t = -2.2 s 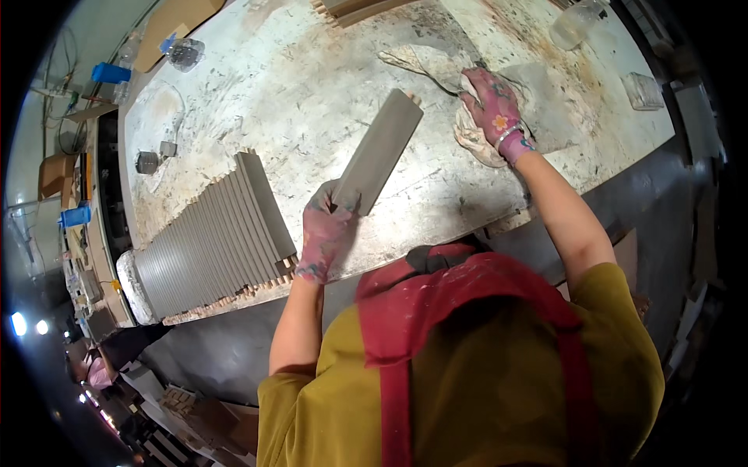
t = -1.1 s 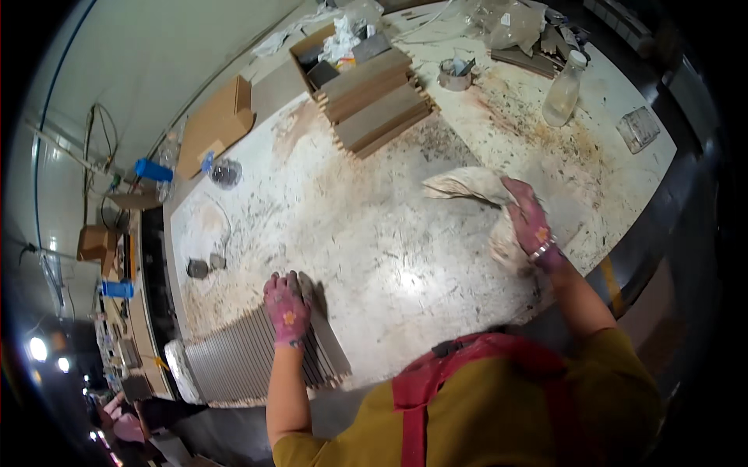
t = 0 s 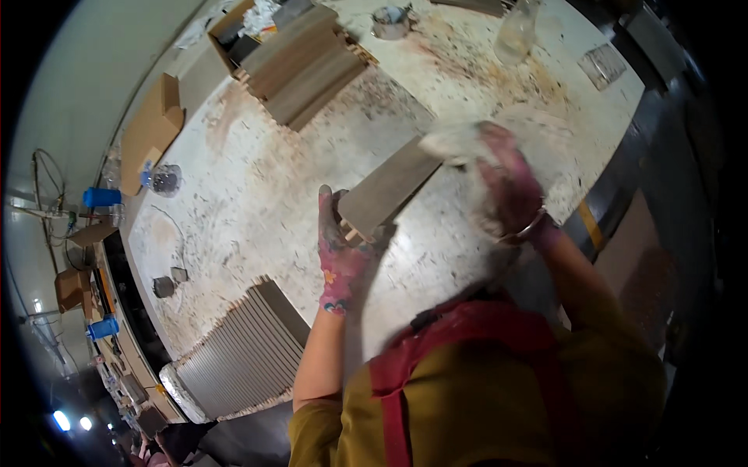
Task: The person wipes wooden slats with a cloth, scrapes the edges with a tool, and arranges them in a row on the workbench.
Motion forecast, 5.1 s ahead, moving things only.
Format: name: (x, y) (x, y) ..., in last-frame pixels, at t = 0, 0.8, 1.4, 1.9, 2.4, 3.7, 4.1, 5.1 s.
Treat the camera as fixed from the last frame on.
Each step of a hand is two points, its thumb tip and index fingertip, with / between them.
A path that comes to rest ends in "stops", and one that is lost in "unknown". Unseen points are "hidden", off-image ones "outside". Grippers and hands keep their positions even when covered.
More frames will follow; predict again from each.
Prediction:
stained white cloth: (482, 169) (478, 179) (481, 171) (483, 154) (510, 159) (494, 152) (508, 195) (492, 169)
gray wooden slat with dowels: (389, 187) (416, 254) (426, 255) (420, 250) (394, 268) hidden hidden (300, 318)
gray wooden slat with dowels: hidden hidden hidden hidden hidden (305, 90) (312, 86) (427, 239)
left hand: (380, 225)/(333, 187) (404, 282)/(364, 251) (388, 280)/(421, 280) (378, 284)/(410, 274) (389, 302)/(355, 269) (309, 183)/(290, 158) (298, 127)/(267, 108) (411, 265)/(369, 236)
right hand: (470, 180)/(472, 148) (462, 194)/(451, 173) (457, 182)/(448, 162) (461, 176)/(450, 158) (481, 164)/(484, 143) (512, 157)/(512, 135) (530, 179)/(536, 145) (485, 169)/(483, 149)

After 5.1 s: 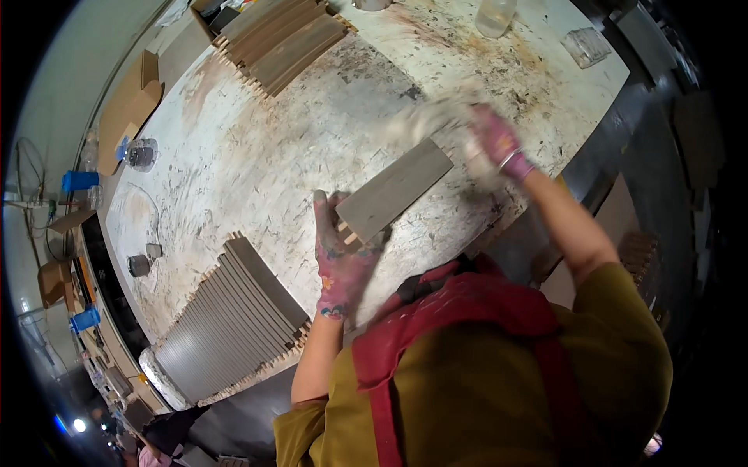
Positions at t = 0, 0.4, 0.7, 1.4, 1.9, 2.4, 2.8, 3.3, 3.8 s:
stained white cloth: (462, 131) (413, 145) (458, 145) (362, 165) (456, 115) (452, 105) (442, 102) (451, 103) (448, 105)
gray wooden slat with dowels: (394, 190) (375, 198) (365, 199) (368, 208) (373, 193) (351, 248) (333, 273) (292, 297) (287, 291)
left hand: (380, 222)/(335, 191) (369, 234)/(333, 204) (330, 249)/(354, 233) (344, 240)/(353, 232) (342, 233)/(319, 213) (347, 235)/(311, 202) (349, 247)/(317, 215) (265, 263)/(250, 233) (272, 102)/(243, 96)
right hand: (455, 130)/(453, 111) (427, 163)/(414, 142) (458, 129)/(450, 105) (372, 198)/(355, 180) (447, 119)/(449, 99) (449, 125)/(452, 103) (446, 123)/(449, 102) (449, 125)/(451, 104) (451, 130)/(452, 107)

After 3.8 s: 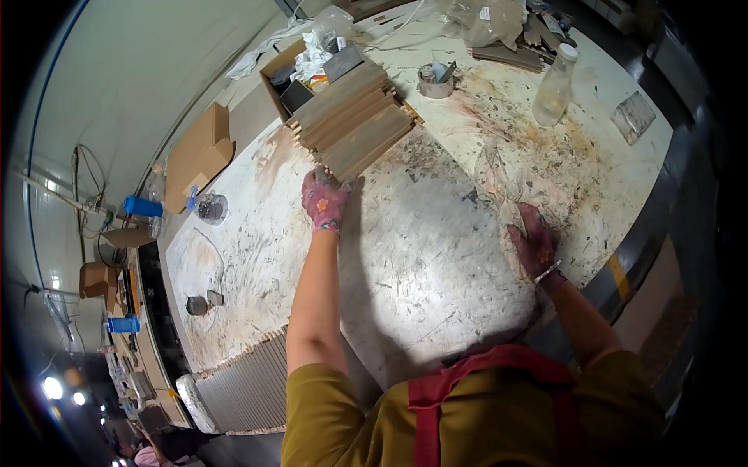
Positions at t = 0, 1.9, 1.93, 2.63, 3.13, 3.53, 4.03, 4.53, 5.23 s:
stained white cloth: (514, 204) (602, 291) (598, 282) (511, 218) (516, 222) stops
gray wooden slat with dowels: (365, 141) (563, 259) (556, 257) (468, 271) (456, 274) stops
left hand: (351, 182)/(323, 170) (535, 278)/(540, 218) (517, 274)/(516, 211) (447, 302)/(413, 265) (409, 286)/(407, 279) (390, 271)/(386, 258) (410, 273)/(413, 270) (397, 273)/(401, 263) (403, 275)/(401, 269)
right hand: (514, 230)/(518, 206) (569, 281)/(581, 259) (579, 277)/(590, 257) (513, 223)/(510, 208) (510, 236)/(516, 218) stops

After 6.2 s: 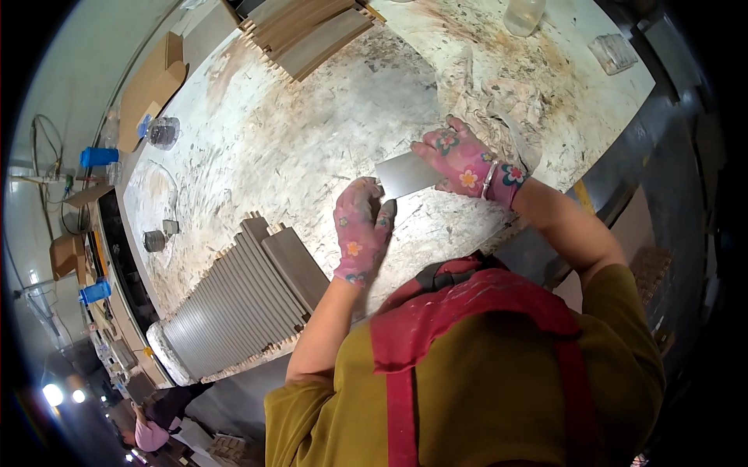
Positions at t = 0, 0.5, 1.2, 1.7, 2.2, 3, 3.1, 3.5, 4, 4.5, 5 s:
stained white cloth: (497, 111) (497, 111) (497, 111) (497, 111) (415, 136) (415, 169) (430, 158) (440, 137) (437, 138) (440, 137) (407, 156)
gray wooden slat with dowels: (421, 170) (413, 190) (412, 196) (407, 194) (409, 186) (399, 196) (404, 194) (404, 195) (400, 195) (403, 195) (399, 181)
left hand: (391, 211)/(377, 186) (376, 214)/(370, 203) (354, 214)/(355, 208) (396, 215)/(389, 203) (392, 207)/(380, 192) (382, 224)/(378, 201) (384, 219)/(378, 198) (359, 222)/(350, 203) (353, 223)/(357, 215) (356, 211)/(361, 211) (373, 218)/(372, 202)
right hand: (439, 184)/(418, 146) (435, 181)/(411, 167) (432, 185)/(410, 177) (443, 179)/(424, 157) (418, 181)/(404, 144) (388, 201)/(377, 177) (413, 162)/(407, 142) (430, 155)/(428, 132) (430, 157)/(429, 132) (432, 157)/(429, 132) (394, 199)/(381, 180)

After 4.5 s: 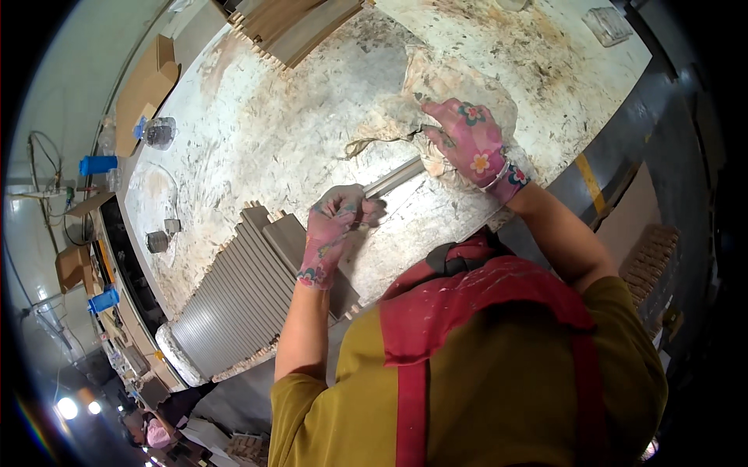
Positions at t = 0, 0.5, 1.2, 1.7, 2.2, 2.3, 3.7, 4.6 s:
stained white cloth: (438, 111) (407, 132) (536, 107) stops
gray wooden slat with dowels: (404, 173) (400, 159) (394, 140) (391, 136) (395, 144) (400, 145) (406, 140) (405, 137)
small metal scraper blade: hidden hidden hidden hidden (418, 50) (416, 44) (390, 189) (390, 176)
left hand: (357, 192)/(363, 191) (376, 200)/(374, 183) (354, 186)/(343, 166) (359, 178)/(342, 163) (365, 187)/(355, 177) (370, 193)/(359, 182) (387, 199)/(377, 184) (385, 196)/(376, 180)
right hand: (432, 133)/(427, 108) (396, 178)/(382, 159) (476, 25)/(478, 22) outside (435, 43)/(431, 39) (433, 46)/(431, 42) (403, 195)/(399, 184) (405, 180)/(392, 173)

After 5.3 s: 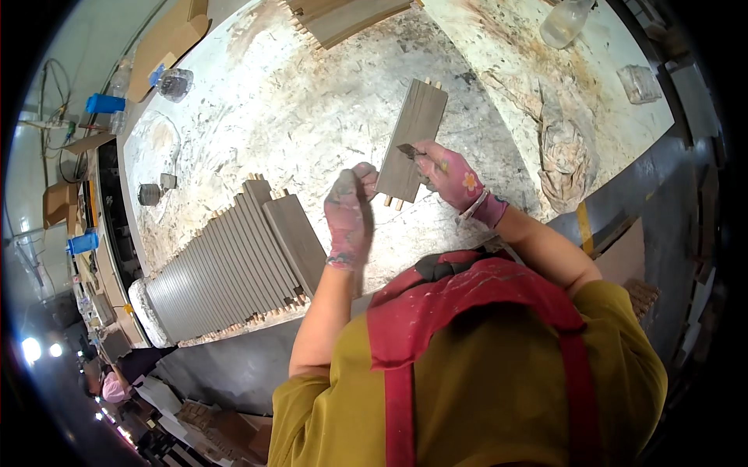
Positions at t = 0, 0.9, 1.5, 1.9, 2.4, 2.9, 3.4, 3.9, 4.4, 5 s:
stained white cloth: (559, 146) (559, 146) (559, 146) (559, 146) (559, 146) (570, 148) (581, 151) (512, 135) (525, 151) (514, 127)
gray wooden slat with dowels: (413, 140) (411, 136) (380, 147) (386, 147) (387, 149) (387, 147) (417, 133) (431, 171) (419, 161) (383, 189)
small metal scraper blade: (410, 152) (404, 164) (480, 117) (439, 140) (463, 6) outside outside hidden hidden hidden
left hand: (350, 174)/(363, 167) (354, 183)/(343, 174) (340, 181)/(385, 175) (349, 195)/(367, 186) (365, 208)/(371, 196) (370, 194)/(379, 193) (403, 190)/(413, 190) (402, 224)/(406, 213) (415, 213)/(390, 175) (363, 229)/(380, 210)
right hand: (418, 161)/(412, 151) (413, 176)/(407, 163) (483, 133)/(470, 128) (452, 148)/(444, 142) (475, 24)/(466, 15) outside (520, 151)/(524, 123) (466, 118)/(455, 103) (497, 138)/(493, 120) (456, 138)/(451, 101)

